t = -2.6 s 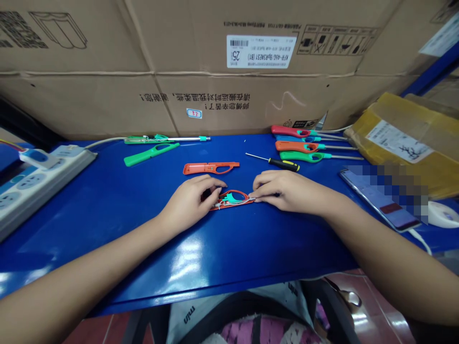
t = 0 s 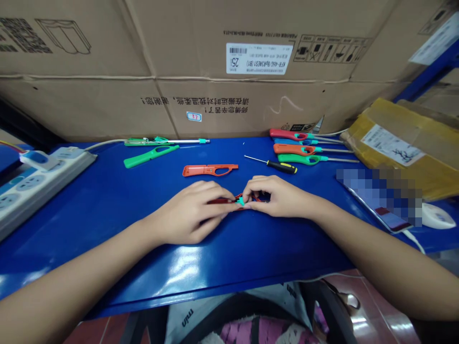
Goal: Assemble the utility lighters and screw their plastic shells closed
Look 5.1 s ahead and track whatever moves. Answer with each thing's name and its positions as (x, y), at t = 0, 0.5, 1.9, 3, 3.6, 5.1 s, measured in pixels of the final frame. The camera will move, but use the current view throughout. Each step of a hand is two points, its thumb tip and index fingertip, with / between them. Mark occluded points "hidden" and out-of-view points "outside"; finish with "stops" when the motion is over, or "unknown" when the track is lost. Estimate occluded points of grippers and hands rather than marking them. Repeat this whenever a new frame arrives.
left hand: (222, 213)/(243, 209) (226, 218)/(244, 210) (225, 218)/(244, 211) (212, 203)/(229, 199) (212, 210)/(218, 209) (225, 205)/(231, 195)
right hand: (245, 207)/(245, 206) (248, 205)/(244, 205) (256, 205)/(255, 206) (257, 205)/(257, 206) (259, 204)/(257, 206) (265, 196)/(262, 200)

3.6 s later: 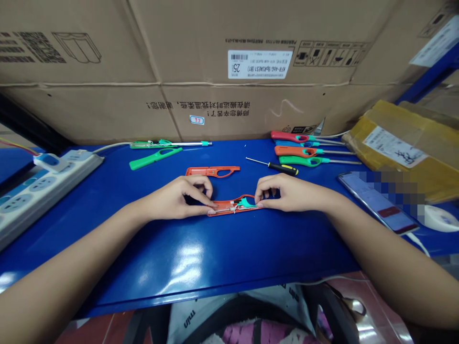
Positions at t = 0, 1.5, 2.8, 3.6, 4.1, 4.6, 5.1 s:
left hand: (214, 211)/(220, 210) (227, 206)/(232, 196) (224, 205)/(231, 204) (226, 209)/(229, 207) (231, 211)/(238, 205) (235, 211)/(239, 204) (226, 211)/(236, 206)
right hand: (260, 205)/(258, 207) (266, 198)/(263, 201) (263, 199)/(262, 202) (265, 197)/(262, 201) (261, 199)/(263, 201) stops

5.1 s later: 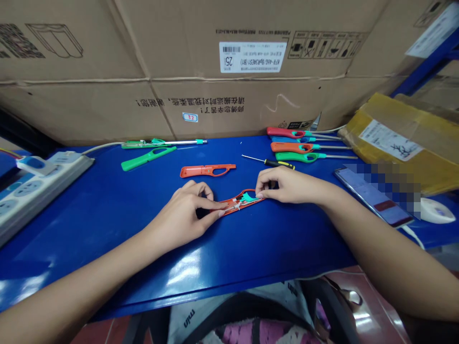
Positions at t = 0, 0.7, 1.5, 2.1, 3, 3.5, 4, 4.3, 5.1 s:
left hand: (221, 211)/(232, 205) (222, 212)/(228, 203) (219, 199)/(236, 188) (228, 209)/(232, 203) (227, 208)/(230, 206) (220, 205)/(231, 200) (222, 205)/(228, 202) (220, 203)/(228, 201) (216, 202)/(226, 197)

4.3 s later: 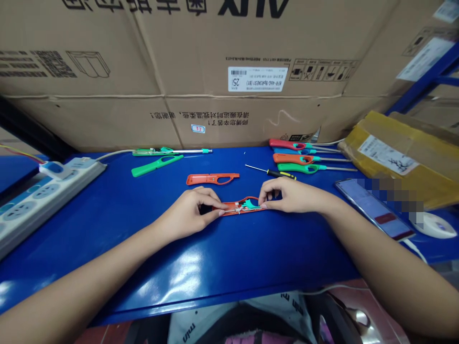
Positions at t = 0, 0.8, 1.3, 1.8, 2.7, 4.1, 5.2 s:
orange plastic shell half: (211, 179) (211, 179) (213, 177) (208, 167) (238, 202) (239, 204) (237, 207)
left hand: (225, 211)/(232, 209) (221, 209)/(230, 205) (218, 200)/(227, 192) (202, 174)/(204, 172) (228, 197)/(232, 199) (225, 213)/(229, 201) (229, 216)/(235, 209)
right hand: (261, 207)/(261, 208) (260, 208)/(261, 207) (261, 208)/(260, 208) (258, 200)/(260, 202) (253, 209)/(248, 199) (249, 212)/(243, 200) (247, 214)/(238, 206)

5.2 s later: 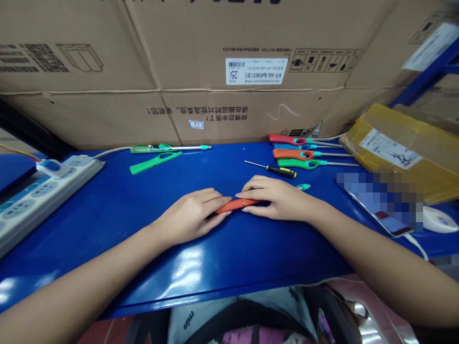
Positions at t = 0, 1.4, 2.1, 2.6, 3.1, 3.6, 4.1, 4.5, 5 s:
orange utility lighter body with green trigger: (242, 205) (241, 195) (234, 204) (231, 198) (233, 205) (238, 192) (238, 195) (242, 198) (245, 203)
orange plastic shell half: (236, 204) (236, 193) (229, 202) (226, 198) (226, 206) (231, 192) (231, 194) (235, 197) (238, 201)
left hand: (228, 212)/(234, 205) (224, 208)/(229, 189) (227, 199)/(228, 202) (229, 205)/(235, 195) (232, 212)/(240, 203) (223, 196)/(229, 190) (221, 201)/(229, 192) (230, 208)/(232, 183) (229, 205)/(234, 194)
right hand: (246, 210)/(237, 203) (253, 198)/(253, 196) (241, 200)/(240, 200) (245, 204)/(233, 191) (241, 209)/(235, 205) (253, 196)/(245, 189) (254, 200)/(245, 187) (244, 209)/(241, 196) (245, 197)/(246, 194)

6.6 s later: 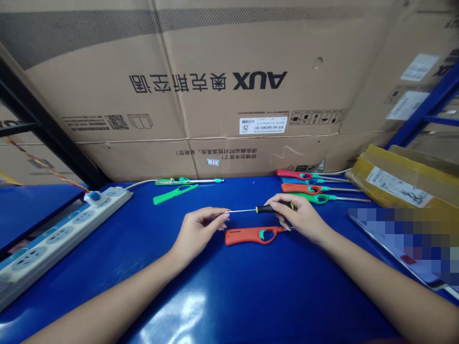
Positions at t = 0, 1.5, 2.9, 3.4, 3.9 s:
orange utility lighter body with green trigger: (257, 235) (259, 235) (273, 251) stops
orange plastic shell half: (251, 235) (252, 235) (268, 250) stops
black and yellow screwdriver: (264, 208) (270, 206) (263, 222) (256, 223) (252, 224)
left hand: (230, 216)/(231, 213) (237, 227)/(238, 229) (261, 268)/(256, 248) stops
right hand: (268, 203)/(266, 207) (272, 199)/(273, 195) (254, 214)/(259, 215) (260, 222)/(246, 191) (253, 232)/(245, 204)

